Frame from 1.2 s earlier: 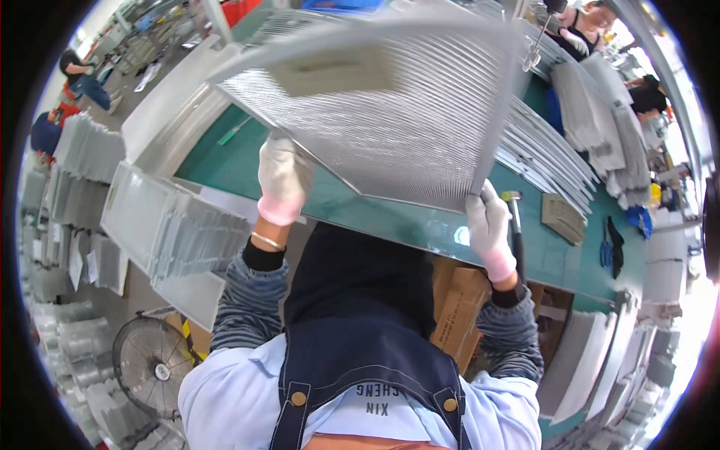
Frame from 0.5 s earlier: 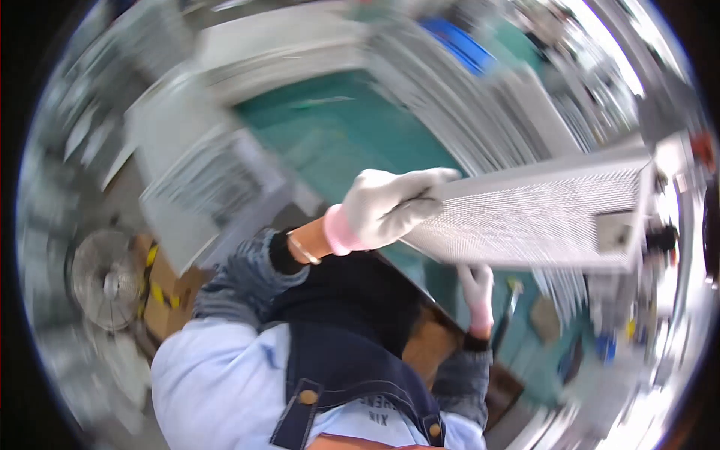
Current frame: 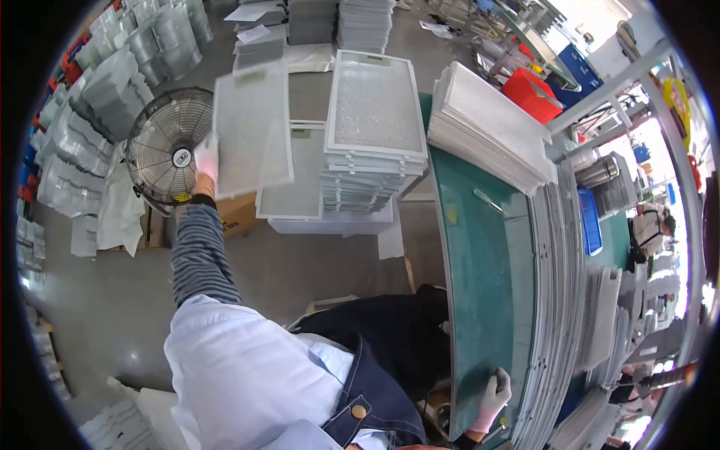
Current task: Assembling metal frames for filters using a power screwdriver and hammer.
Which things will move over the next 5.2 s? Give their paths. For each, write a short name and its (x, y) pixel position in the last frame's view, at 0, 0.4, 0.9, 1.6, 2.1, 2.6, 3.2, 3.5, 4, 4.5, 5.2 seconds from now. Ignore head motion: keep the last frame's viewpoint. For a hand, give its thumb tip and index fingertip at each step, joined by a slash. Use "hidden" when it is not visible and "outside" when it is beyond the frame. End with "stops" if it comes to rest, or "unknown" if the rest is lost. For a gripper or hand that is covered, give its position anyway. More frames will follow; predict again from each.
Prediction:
metal-framed mesh filter: (254, 129) (299, 172) stops
notched metal mesh sheet: (498, 116) (498, 116) (498, 116) (498, 116) (498, 116) (498, 116) (506, 111) (510, 114) (592, 9) (608, 227) (480, 347)
notched metal mesh sheet: hidden hidden (614, 306) (614, 306) (614, 306) (608, 304) (612, 308) (609, 309) (616, 316) (597, 366) (552, 440)
left hand: (215, 135)/(216, 131) (244, 187)/(238, 192) (323, 141)/(326, 134) (517, 101)/(522, 89) (532, 184)/(544, 156) (538, 177)/(546, 158) (548, 174)/(552, 156) (557, 166)/(563, 150) (617, 74)/(637, 47) (676, 216)/(697, 207) (534, 280)/(536, 299)
right hand: (495, 378)/(496, 370) (486, 378)/(489, 372) (485, 379)/(490, 373) (563, 380)/(566, 377) (592, 325)/(605, 321) (609, 327)/(614, 321) (581, 327)/(600, 316) (608, 337)/(616, 329) (615, 350)/(622, 344) (627, 374)/(635, 366) outside

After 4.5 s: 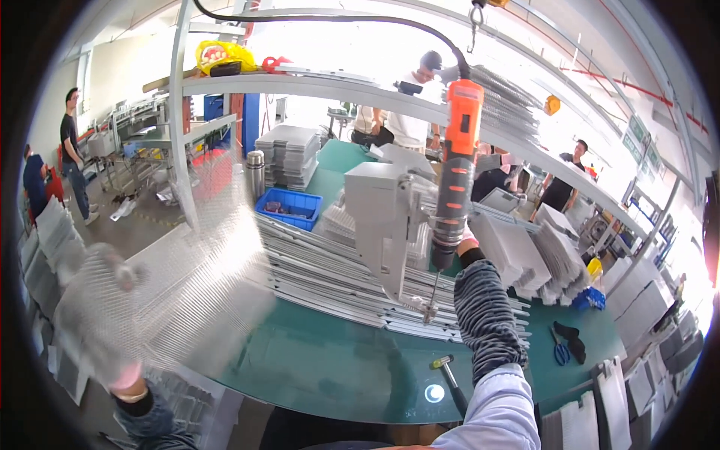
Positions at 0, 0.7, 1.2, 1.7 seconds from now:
notched metal mesh sheet: (180, 281) (329, 383) (314, 389) (338, 390)
notched metal mesh sheet: (401, 256) (468, 320) (321, 390) (341, 390)
left hand: (85, 307)/(90, 248) (288, 308)/(307, 310) (281, 307)/(312, 310) (313, 330)/(321, 317)
right hand: (443, 201)/(438, 190) (498, 317)/(497, 309) (362, 391)/(360, 379) (370, 394)/(367, 387)

